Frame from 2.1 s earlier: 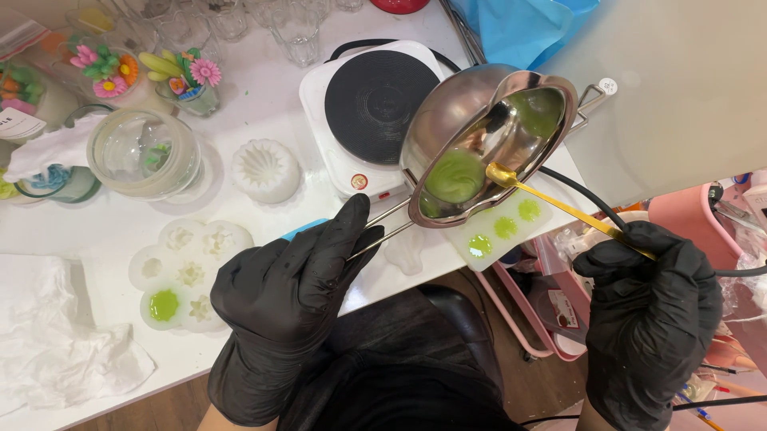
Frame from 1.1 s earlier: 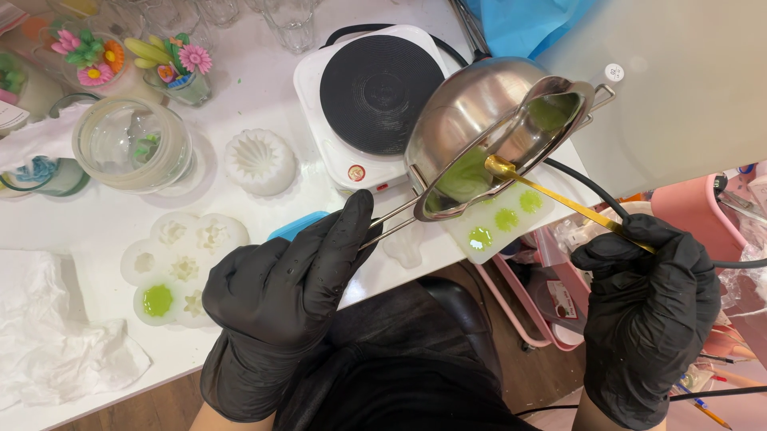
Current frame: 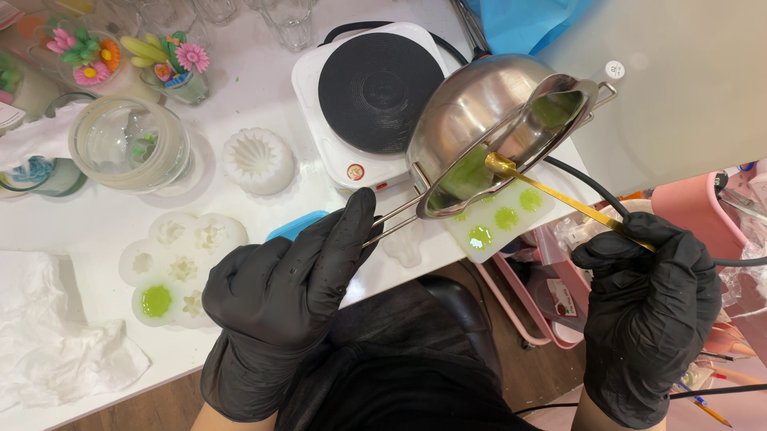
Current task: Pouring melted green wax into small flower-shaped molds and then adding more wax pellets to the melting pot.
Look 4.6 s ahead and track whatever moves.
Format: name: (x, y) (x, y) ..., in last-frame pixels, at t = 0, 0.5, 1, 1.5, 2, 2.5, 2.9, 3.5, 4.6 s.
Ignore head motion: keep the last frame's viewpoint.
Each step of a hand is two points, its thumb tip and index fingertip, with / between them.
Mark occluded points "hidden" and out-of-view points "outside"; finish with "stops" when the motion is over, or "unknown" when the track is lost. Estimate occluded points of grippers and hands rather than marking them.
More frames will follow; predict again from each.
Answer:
steel melting pot: (497, 133) (498, 134) (497, 133) (497, 131) (498, 131) (497, 133) (490, 127) (484, 119) (475, 106)
long gold spoon: (563, 199) (563, 199) (565, 200) (564, 199) (564, 198) (564, 197) (564, 197) (572, 194) (552, 214)
left hand: (355, 224)/(361, 188) (352, 226)/(361, 188) (351, 224)/(357, 187) (352, 225)/(357, 187) (353, 224)/(359, 184) (352, 221)/(360, 189) (354, 215)/(353, 182) (361, 212)/(344, 171) (358, 207)/(338, 171)
right hand: (681, 253)/(633, 245) (685, 253)/(637, 244) (685, 250)/(635, 244) (686, 250)/(635, 243) (681, 249)/(632, 241) (684, 249)/(633, 241) (684, 247)/(634, 242) (699, 251)/(646, 243) (665, 256)/(624, 253)

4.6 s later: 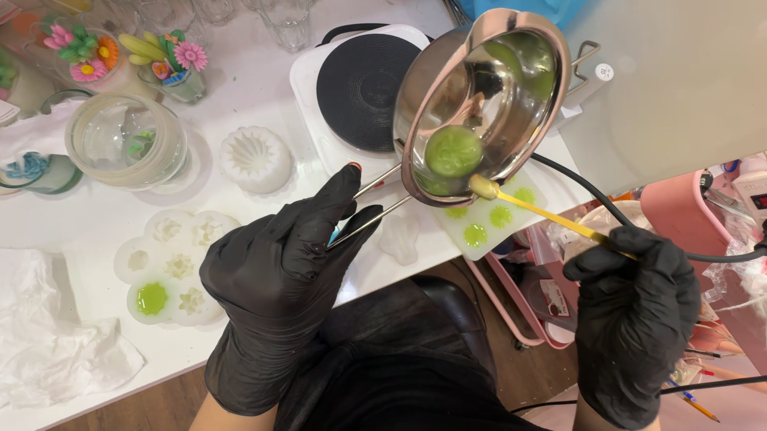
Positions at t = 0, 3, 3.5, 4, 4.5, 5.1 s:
steel melting pot: (482, 108) outside (64, 196) (72, 188) (76, 198) (85, 213)
long gold spoon: (549, 215) (337, 157) (279, 203) (283, 206) (264, 218) (283, 217)
left hand: (363, 204)/(347, 168) outside (44, 350)/outside (64, 340)/outside (62, 359)/outside (70, 366)/outside
right hand: (657, 258)/(617, 255) (484, 169)/(466, 163) (371, 226)/(362, 207) (363, 221)/(358, 208) (335, 230)/(332, 206) (359, 232)/(351, 205)

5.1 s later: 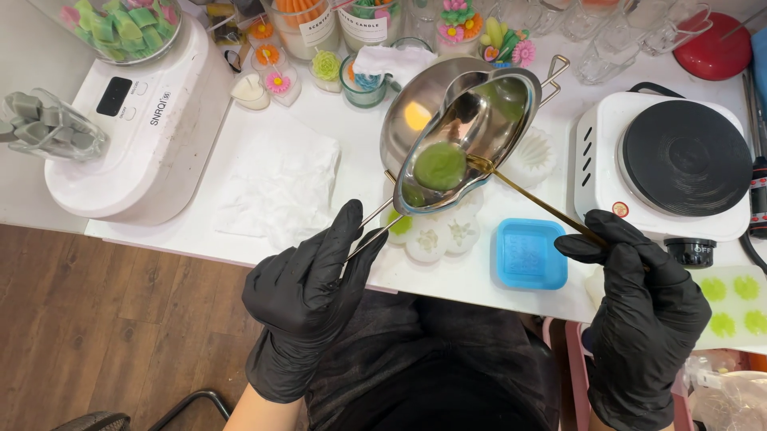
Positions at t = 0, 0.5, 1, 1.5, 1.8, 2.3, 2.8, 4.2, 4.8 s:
steel melting pot: (459, 132) (461, 137) (466, 137) (471, 136) (474, 135) (480, 138) (491, 146) (510, 152) (514, 148)
long gold spoon: (535, 201) (535, 205) (537, 207) (537, 209) (539, 209) (543, 213) (545, 217) (553, 222) (552, 221)
left hand: (368, 230)/(349, 200) (368, 233)/(353, 205) (370, 230)/(358, 201) (371, 232)/(360, 206) (367, 235)/(361, 208) (362, 238)/(370, 210) (337, 267)/(365, 242) (331, 286)/(355, 260) (324, 278)/(357, 250)
right hand: (616, 247)/(613, 220) (616, 250)/(608, 224) (619, 252)/(608, 225) (622, 256)/(616, 230) (621, 258)/(615, 231) (620, 261)/(616, 232) (624, 266)/(619, 236) (613, 272)/(611, 237) (613, 271)/(614, 239)

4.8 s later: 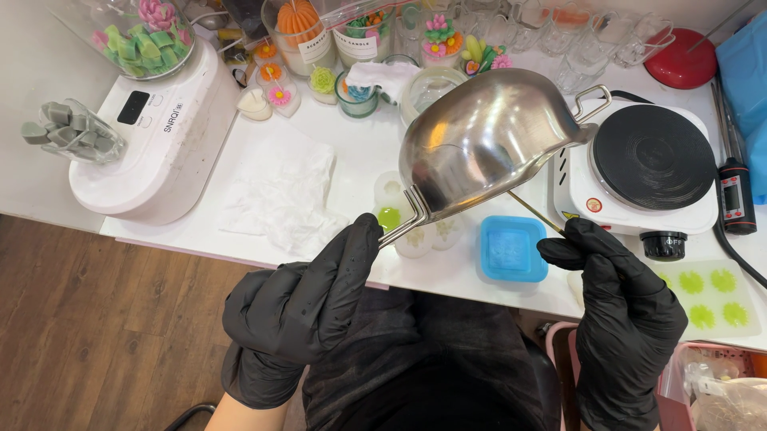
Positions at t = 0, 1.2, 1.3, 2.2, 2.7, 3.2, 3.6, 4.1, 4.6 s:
steel melting pot: (489, 139) (495, 138) (498, 137) (494, 135) (493, 136) (494, 135) (497, 131) (476, 123) (428, 126)
long gold spoon: (532, 211) (532, 209) (533, 209) (499, 222) (493, 224) (503, 220) (517, 214) (522, 212) (543, 203)
left hand: (321, 261)/(351, 233) (325, 247)/(355, 222) (328, 247)/(353, 224) (334, 250)/(354, 227) (334, 251)/(357, 223) (334, 253)/(358, 227) (333, 251)/(357, 225) (336, 230)/(351, 208) (355, 219)/(331, 178)
right hand: (589, 254)/(589, 225) (573, 261)/(584, 244) (576, 258)/(591, 249) (545, 253)/(546, 238) (543, 263)/(531, 243) (552, 256)/(555, 238) (562, 243)/(565, 234) (592, 225)/(580, 215) (645, 209)/(617, 210)

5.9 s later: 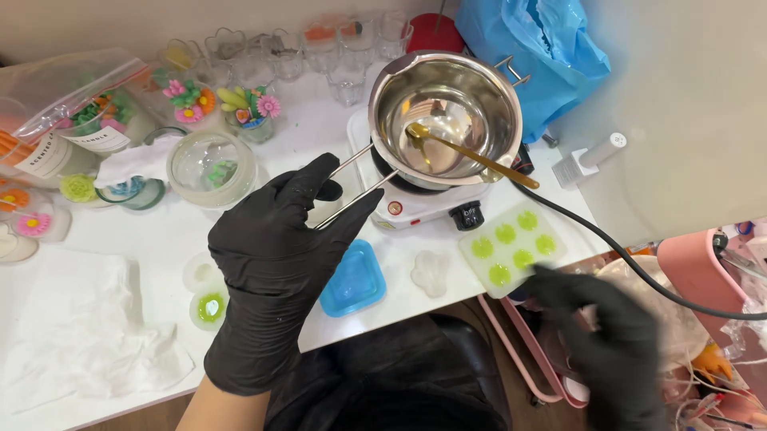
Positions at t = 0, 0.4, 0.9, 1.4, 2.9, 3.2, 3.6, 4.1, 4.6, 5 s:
steel melting pot: (445, 120) (442, 137) stops
small clear glass cup: hidden hidden hidden hidden outside outside (311, 96) hidden hidden hidden
grey wax pieces: hidden hidden hidden hidden outside outside (310, 84) (364, 120) (420, 157) (420, 157)
left hand: (367, 199)/(331, 159) (359, 215)/(312, 158) (319, 223)/(275, 174) (281, 317)/(268, 303) outside (29, 252)/outside (365, 147)/(320, 49) (421, 96)/(430, 77) (459, 87)/(462, 64) (467, 73)/(469, 56)
right hand: (566, 285)/(564, 266) (444, 309)/(424, 275) (471, 299)/(480, 266) (437, 330)/(437, 291) (384, 233)/(371, 220) (406, 243)/(399, 228) unknown

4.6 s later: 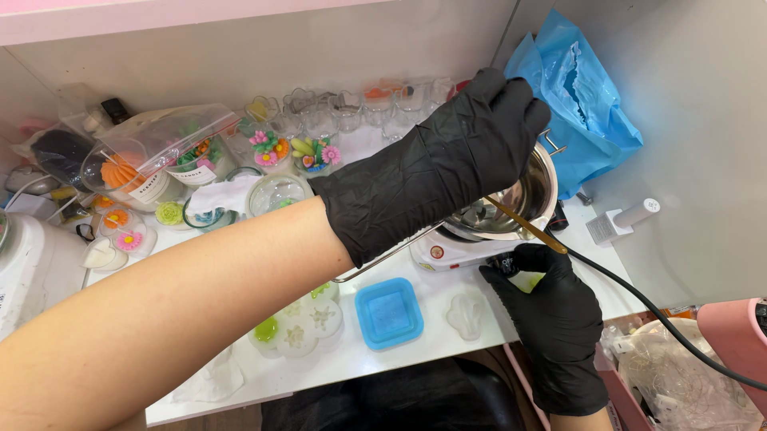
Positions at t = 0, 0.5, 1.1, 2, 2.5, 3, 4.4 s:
small clear glass cup: hidden hidden hidden (497, 159) (502, 120) (497, 133) hidden
left hand: (500, 141)/(503, 123) (508, 130)/(511, 116) (491, 150)/(502, 144) (477, 168)/(502, 131) (523, 159)/(520, 118) (503, 76)/(524, 118) (350, 153)/(342, 120)
right hand: (489, 275)/(524, 257) (493, 270)/(523, 253) (491, 278)/(518, 264) (493, 276)/(514, 269) (598, 216)/(600, 195) (516, 189)/(507, 137) outside/(766, 273)

